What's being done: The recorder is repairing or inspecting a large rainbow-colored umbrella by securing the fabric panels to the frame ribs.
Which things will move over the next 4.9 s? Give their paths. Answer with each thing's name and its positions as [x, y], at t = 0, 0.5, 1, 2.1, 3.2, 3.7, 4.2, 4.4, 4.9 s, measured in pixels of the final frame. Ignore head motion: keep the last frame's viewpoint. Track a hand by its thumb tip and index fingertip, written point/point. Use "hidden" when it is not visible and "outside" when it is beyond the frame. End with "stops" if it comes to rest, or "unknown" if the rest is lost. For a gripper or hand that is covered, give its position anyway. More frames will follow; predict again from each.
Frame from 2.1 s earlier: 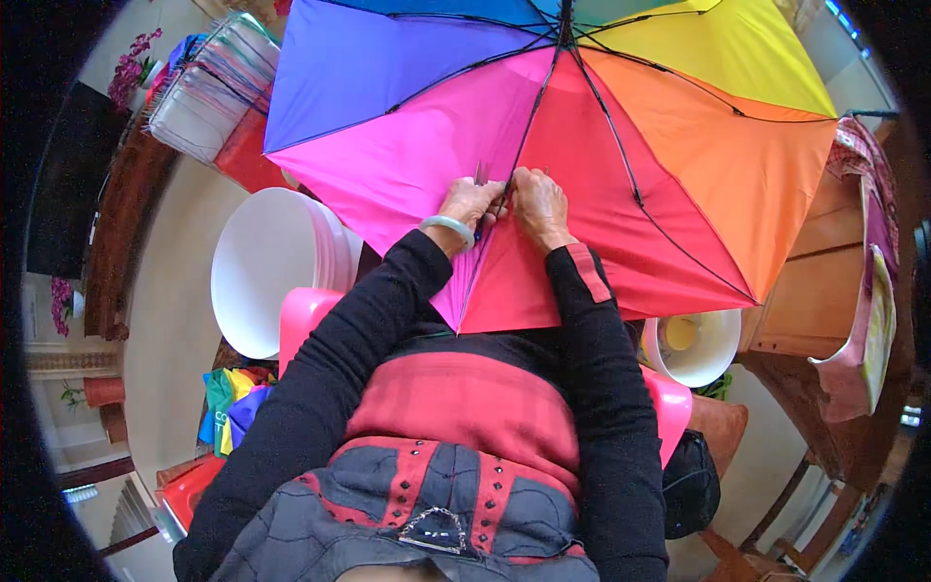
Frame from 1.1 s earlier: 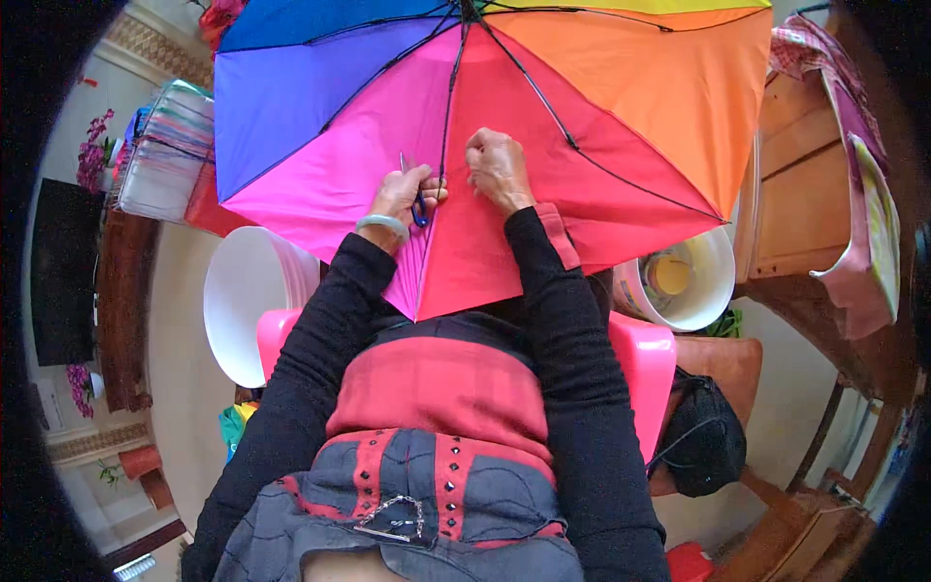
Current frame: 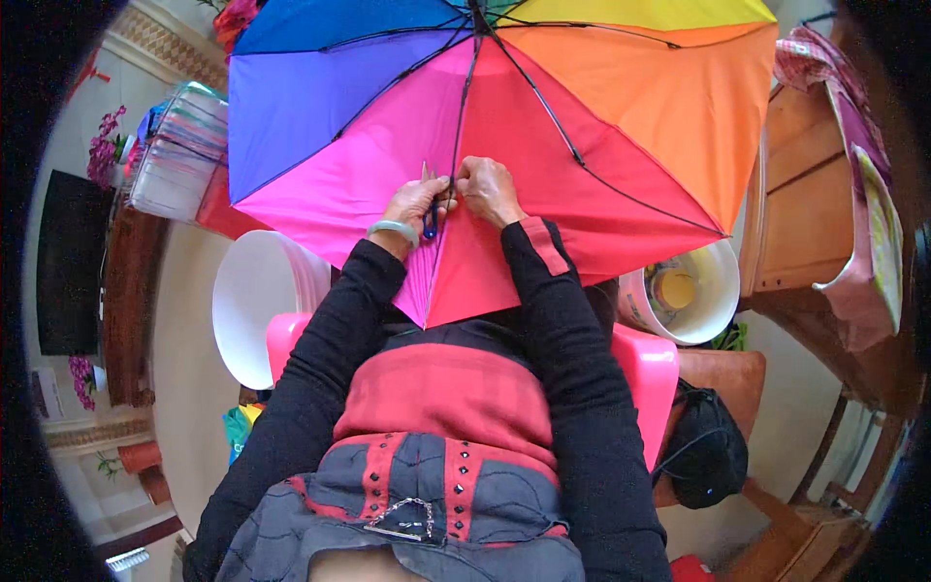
small blue-handled thread snips: [429, 201] [435, 204] [438, 205] [436, 203] [437, 202] [438, 201] [438, 202] [440, 196] [439, 184]
right hand: [462, 178]/[464, 179] [474, 157]/[473, 158] [479, 185]/[486, 179] [469, 187]/[481, 186] [472, 171]/[475, 171] [476, 179]/[476, 183] [472, 176]/[467, 183] [471, 175]/[468, 184] [467, 165]/[462, 172]

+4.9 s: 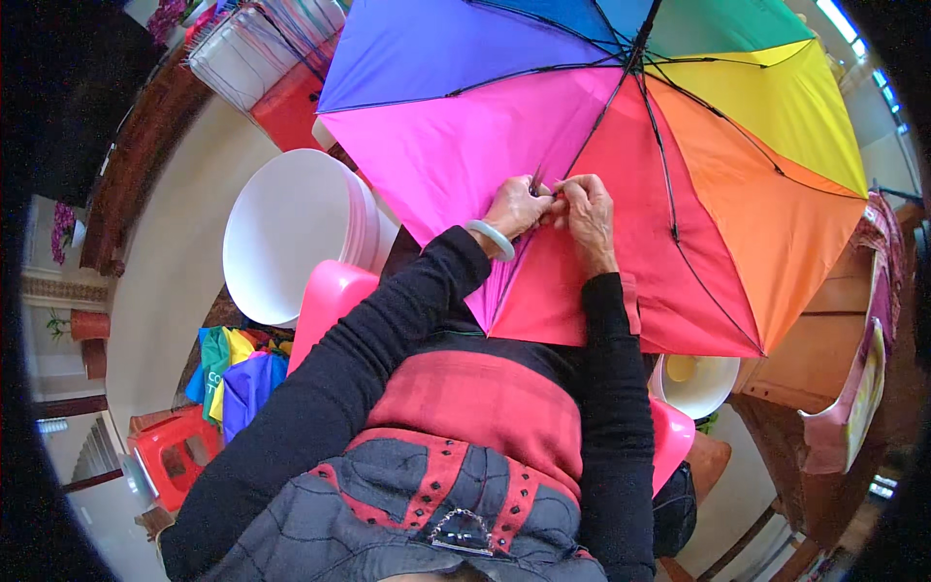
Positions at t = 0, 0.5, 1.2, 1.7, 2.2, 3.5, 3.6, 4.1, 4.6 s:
sewing needle with thread: hidden [572, 199] [573, 186] [559, 213] stops
left hand: [555, 200]/[549, 207] [556, 200]/[553, 199] [560, 193]/[550, 187] [551, 192]/[545, 203] stops
right hand: [571, 187]/[564, 191] [592, 180]/[591, 182] [584, 176]/[582, 175] [571, 197]/[570, 196] [568, 196]/[569, 197] [566, 211]/[567, 215] stops

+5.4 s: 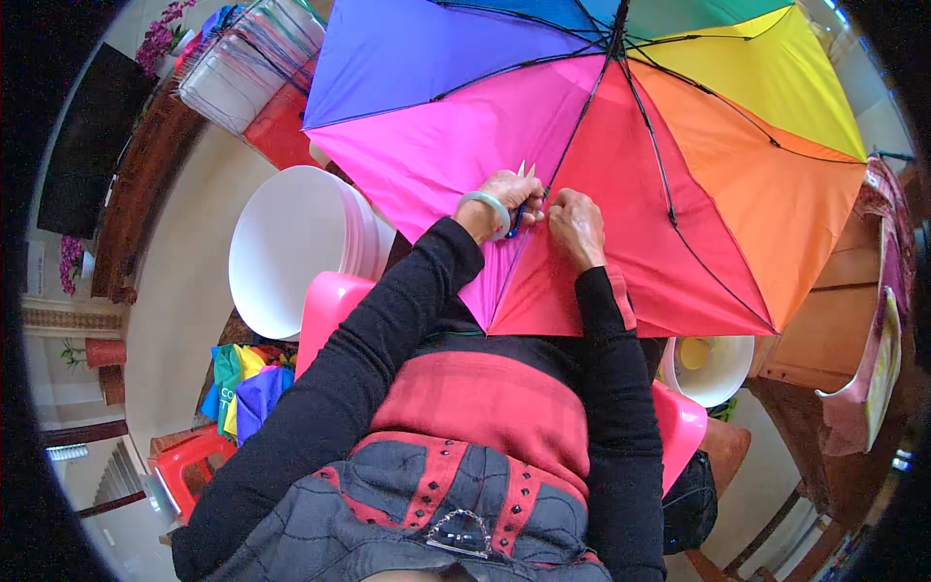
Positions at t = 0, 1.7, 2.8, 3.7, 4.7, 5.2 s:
rainbow umbrella: [601, 99] [599, 98] [597, 80] stops
small blue-handled thread snips: [519, 198] [521, 192] [536, 190] [537, 187] [514, 147] [510, 145]
left hand: [539, 187]/[539, 194] [546, 192]/[545, 203] [553, 198]/[551, 205] [533, 197]/[527, 187] [553, 134]/[546, 152] [552, 140]/[551, 149]
right hand: [557, 205]/[558, 207] [555, 192]/[552, 189] [571, 191]/[568, 191] [591, 175]/[595, 179] [579, 140]/[573, 144] [578, 140]/[573, 143]

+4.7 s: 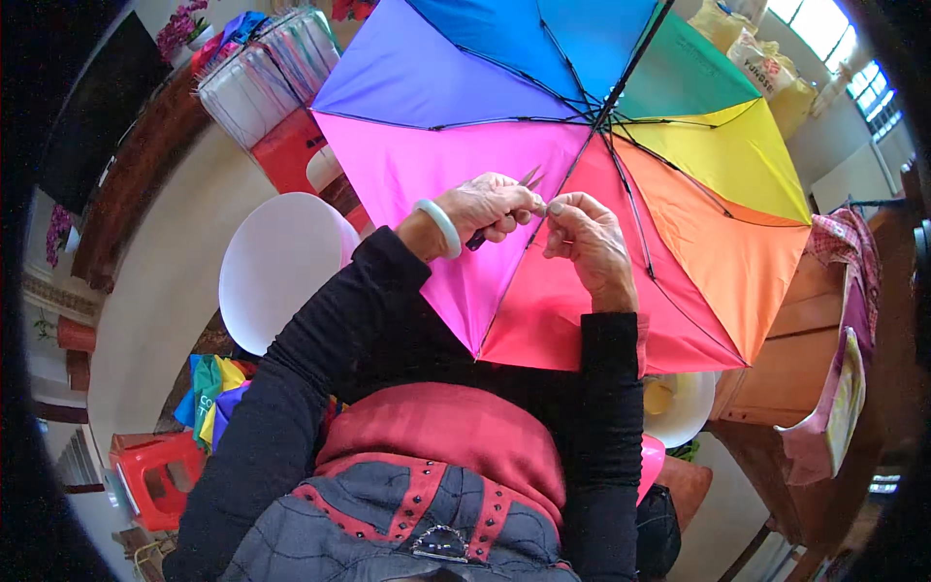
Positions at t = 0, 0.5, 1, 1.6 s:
small blue-handled thread snips: [505, 208] [502, 206] [734, 287] [782, 433]
left hand: [539, 199]/[531, 214] [539, 206]/[536, 213] [726, 305]/[712, 296] [774, 432]/[776, 420]
right hand: [561, 206]/[555, 209] [560, 205]/[556, 208] [521, 210]/[526, 211] [500, 212]/[501, 215]

